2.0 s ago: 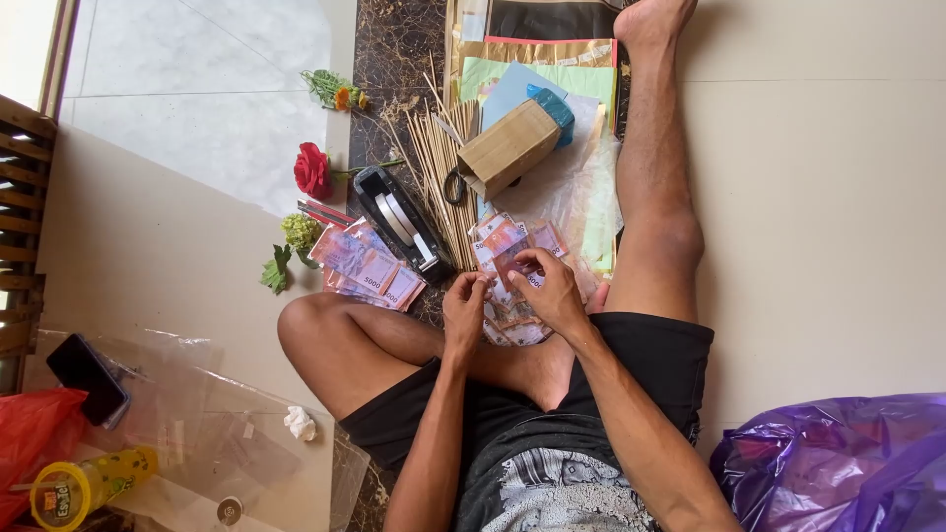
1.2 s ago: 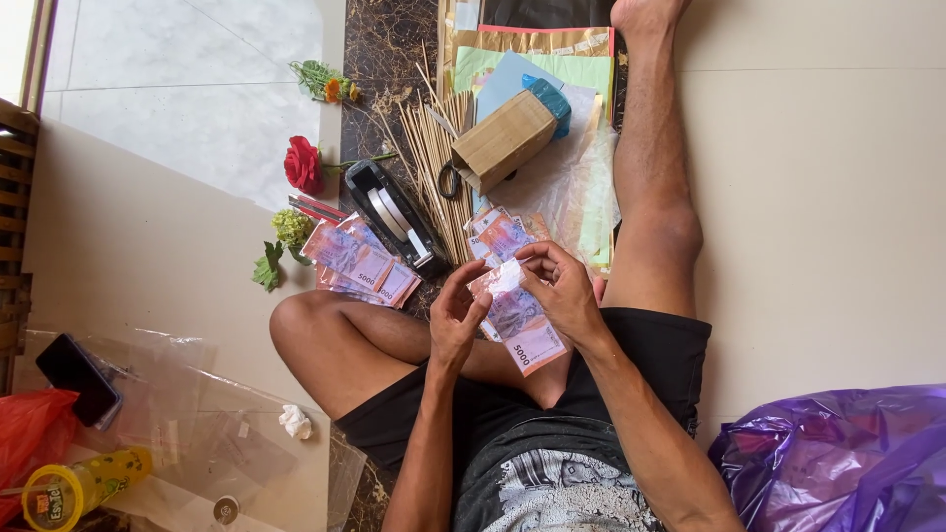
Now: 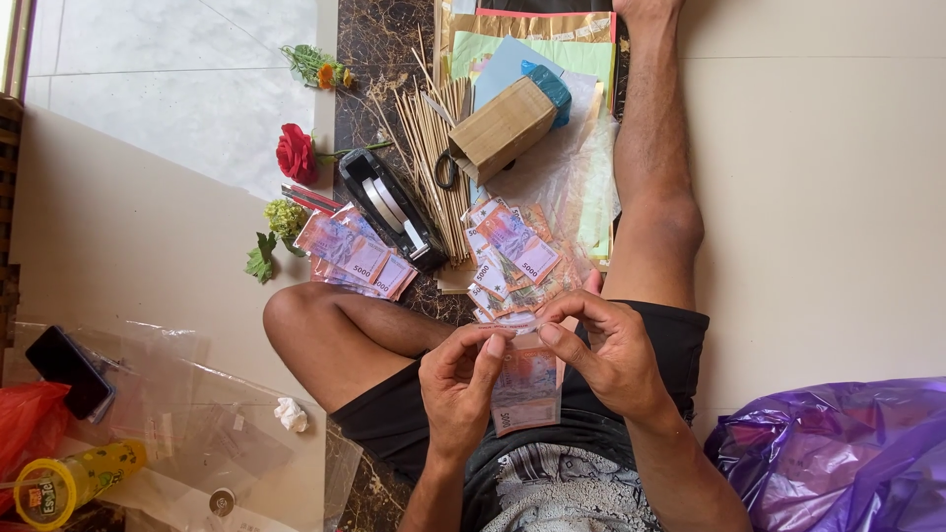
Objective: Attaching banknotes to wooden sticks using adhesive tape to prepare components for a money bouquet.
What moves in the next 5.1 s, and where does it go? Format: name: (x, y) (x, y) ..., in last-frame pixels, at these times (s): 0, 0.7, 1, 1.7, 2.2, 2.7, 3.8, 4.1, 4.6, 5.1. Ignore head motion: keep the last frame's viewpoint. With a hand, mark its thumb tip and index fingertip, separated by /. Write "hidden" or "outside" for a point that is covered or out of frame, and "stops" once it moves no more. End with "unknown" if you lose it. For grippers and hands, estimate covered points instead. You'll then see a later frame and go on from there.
5000 rupiah banknote in clear sleeve: (525, 378) (522, 387) (532, 387) (512, 328) (498, 321) (512, 288) (422, 320) (423, 309) stops
left hand: (498, 339)/(511, 335) (488, 329)/(498, 330) (500, 339)/(505, 325) (479, 299)/(496, 274) (464, 284)/(468, 269) (429, 262)/(417, 247) (391, 293)/(393, 284) (392, 288)/(393, 282) (396, 288)/(399, 286) (396, 287)/(401, 290)
right hand: (546, 328)/(546, 333) (536, 334)/(540, 337) (543, 324)/(543, 314) (526, 297)/(523, 293) (521, 278)/(522, 275) (534, 264)/(534, 259) (427, 239)/(431, 238) (425, 238)/(424, 237) (423, 232)/(426, 234) (431, 245)/(437, 248)

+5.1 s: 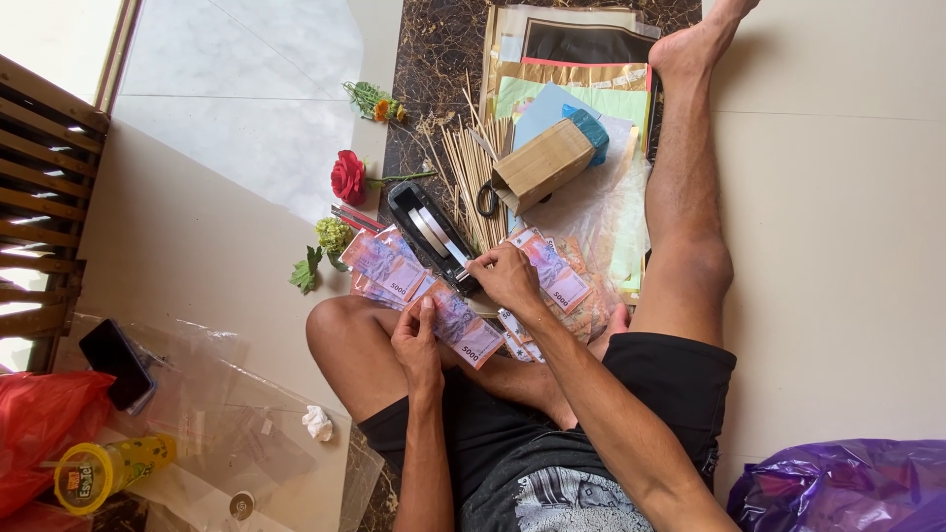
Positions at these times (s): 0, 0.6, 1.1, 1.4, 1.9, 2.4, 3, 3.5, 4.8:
5000 rupiah banknote in clear sleeve: (460, 324) (460, 325) (460, 323) (460, 323) (460, 324) (460, 322) (460, 323) (461, 323) (428, 293)
left hand: (432, 304)/(436, 308) (431, 307)/(435, 314) (431, 306)/(435, 309) (429, 306)/(435, 311) (429, 306)/(434, 309) (429, 307)/(433, 308) (432, 307)/(436, 306) (431, 305)/(435, 307) (433, 265)/(426, 265)

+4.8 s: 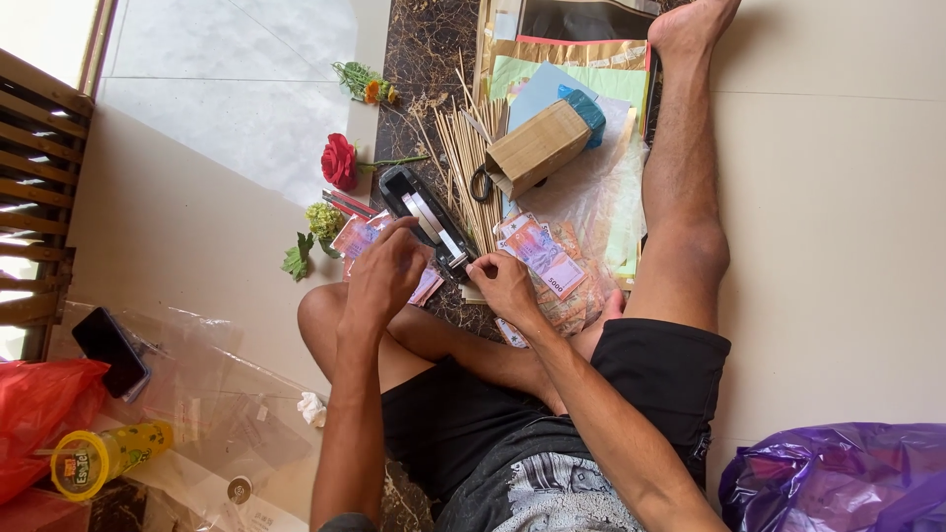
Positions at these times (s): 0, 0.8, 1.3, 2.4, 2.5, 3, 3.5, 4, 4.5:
5000 rupiah banknote in clear sleeve: (418, 281) (418, 281) (418, 281) (418, 281) (418, 281) (418, 281) (442, 294) (476, 300) (477, 299)
piece of clear adhesive tape: hidden (457, 260) (462, 265) (467, 263) (467, 263) (473, 276) (480, 293) stops
left hand: (424, 252)/(417, 253) (408, 252)/(408, 250) (410, 254)/(410, 252) (413, 254)/(410, 253) (412, 253)/(411, 254) (413, 250)/(410, 252) (425, 276)/(431, 271) (465, 286)/(468, 275) (464, 290)/(469, 286)
right hand: (470, 270)/(471, 273) (466, 266)/(467, 269) (469, 270)/(470, 273) (472, 267)/(476, 269) (473, 266)/(476, 269) (496, 269)/(499, 268) (485, 291)/(486, 289) (477, 297)/(478, 300) (475, 292)/(478, 302)

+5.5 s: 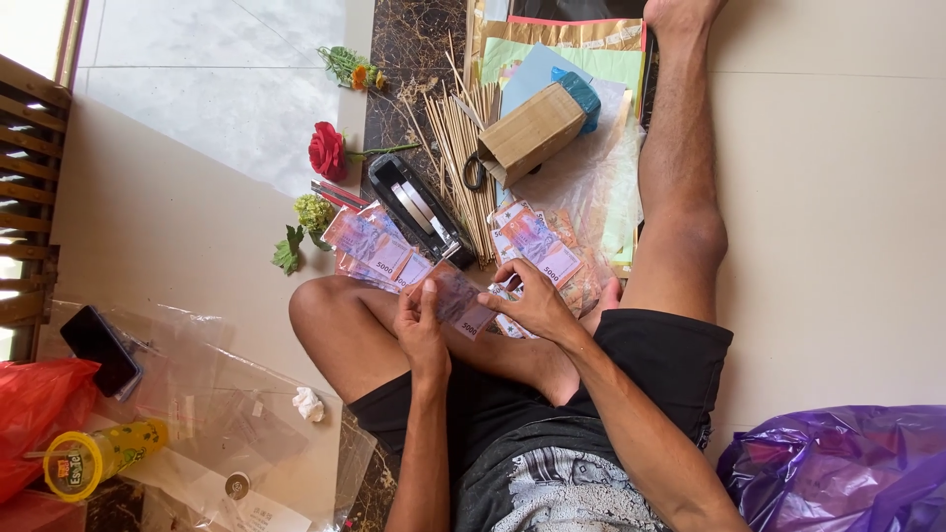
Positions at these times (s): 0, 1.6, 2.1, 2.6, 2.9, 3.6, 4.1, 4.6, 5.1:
5000 rupiah banknote in clear sleeve: (457, 300) (386, 254) stops
5000 rupiah banknote: (540, 245) (545, 223) (532, 256) (519, 277) (530, 294) (524, 276) (542, 266) (593, 244) (609, 251)
right hand: (481, 298)/(500, 279) (558, 252)/(556, 240) (546, 281)/(546, 275) (532, 283)/(534, 277) (555, 258)/(568, 246) (556, 270)/(559, 267) (562, 268)/(573, 269) (629, 239)/(645, 226) (627, 248)/(622, 233)

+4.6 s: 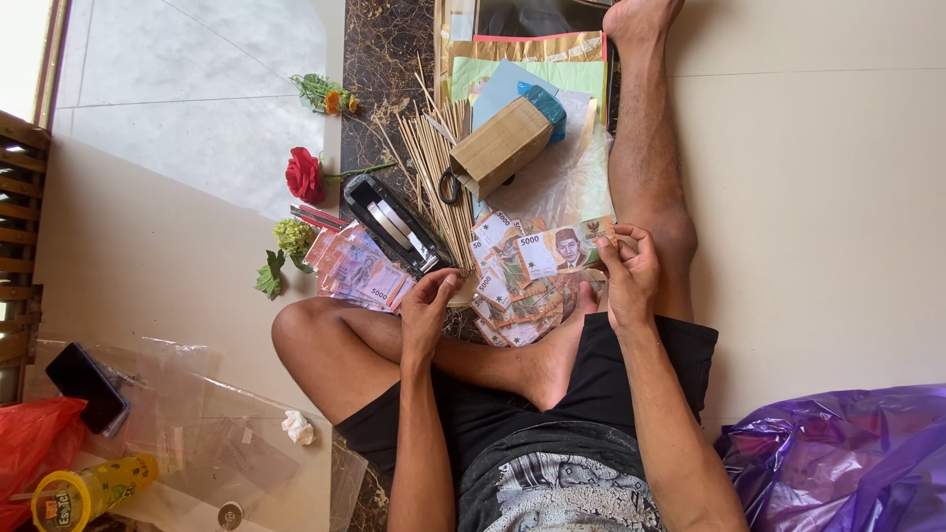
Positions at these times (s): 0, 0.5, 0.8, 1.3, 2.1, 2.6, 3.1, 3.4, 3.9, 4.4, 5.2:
5000 rupiah banknote: (566, 248) (580, 254) (592, 246) (608, 226) (597, 229) (569, 246) (562, 256) (558, 262) (558, 274) (570, 268) (559, 288)
clear plastic sleeve: hidden (532, 295) (542, 288) (550, 285) (543, 282) (534, 297) (531, 301) (527, 303) (523, 307) (530, 307) (523, 314)
left hand: (454, 277)/(459, 269) (520, 285)/(516, 260) (551, 291)/(549, 264) (546, 279)/(537, 260) (530, 268)/(528, 263) (529, 286)/(527, 281) (526, 289)/(523, 283) (520, 284)/(518, 279) (518, 285)/(516, 278) (523, 283)/(524, 281) (525, 296)/(523, 290)
right hand: (601, 241)/(616, 227) (598, 250)/(593, 235) (619, 262)/(603, 231) (645, 231)/(646, 228) (623, 242)/(634, 232) (600, 249)/(608, 243) (593, 251)/(600, 245) (588, 256)/(594, 251) (586, 270)/(590, 261) (568, 266)/(580, 250) (551, 278)/(556, 269)

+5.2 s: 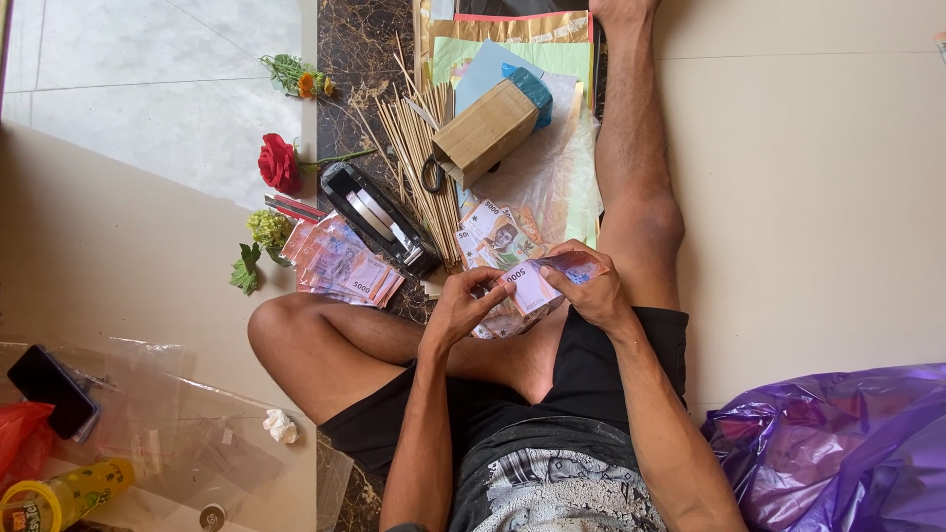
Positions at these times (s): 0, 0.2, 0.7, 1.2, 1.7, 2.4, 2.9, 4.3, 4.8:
5000 rupiah banknote: (550, 279) (547, 279) (547, 272) (536, 269) (538, 268) (532, 272) (526, 276) (518, 286) (512, 264)
clear plastic sleeve: (513, 306) (512, 305) (512, 306) (512, 306) (515, 305) (515, 303) (513, 302) (515, 298) (512, 275)
left hand: (515, 288)/(513, 281) (517, 291)/(515, 284) (514, 285)/(517, 277) (516, 276)/(516, 267) (520, 282)/(523, 274) (515, 279)/(520, 275) (516, 277)/(521, 273) (521, 279)/(523, 269) (479, 250)/(515, 257)
right hand: (541, 269)/(546, 259) (535, 272)/(542, 262) (552, 268)/(558, 263) (540, 268)/(540, 269) (539, 266)/(547, 270) (539, 265)/(542, 263) (543, 260)/(546, 267) (532, 275)/(536, 267) (528, 277)/(524, 273)

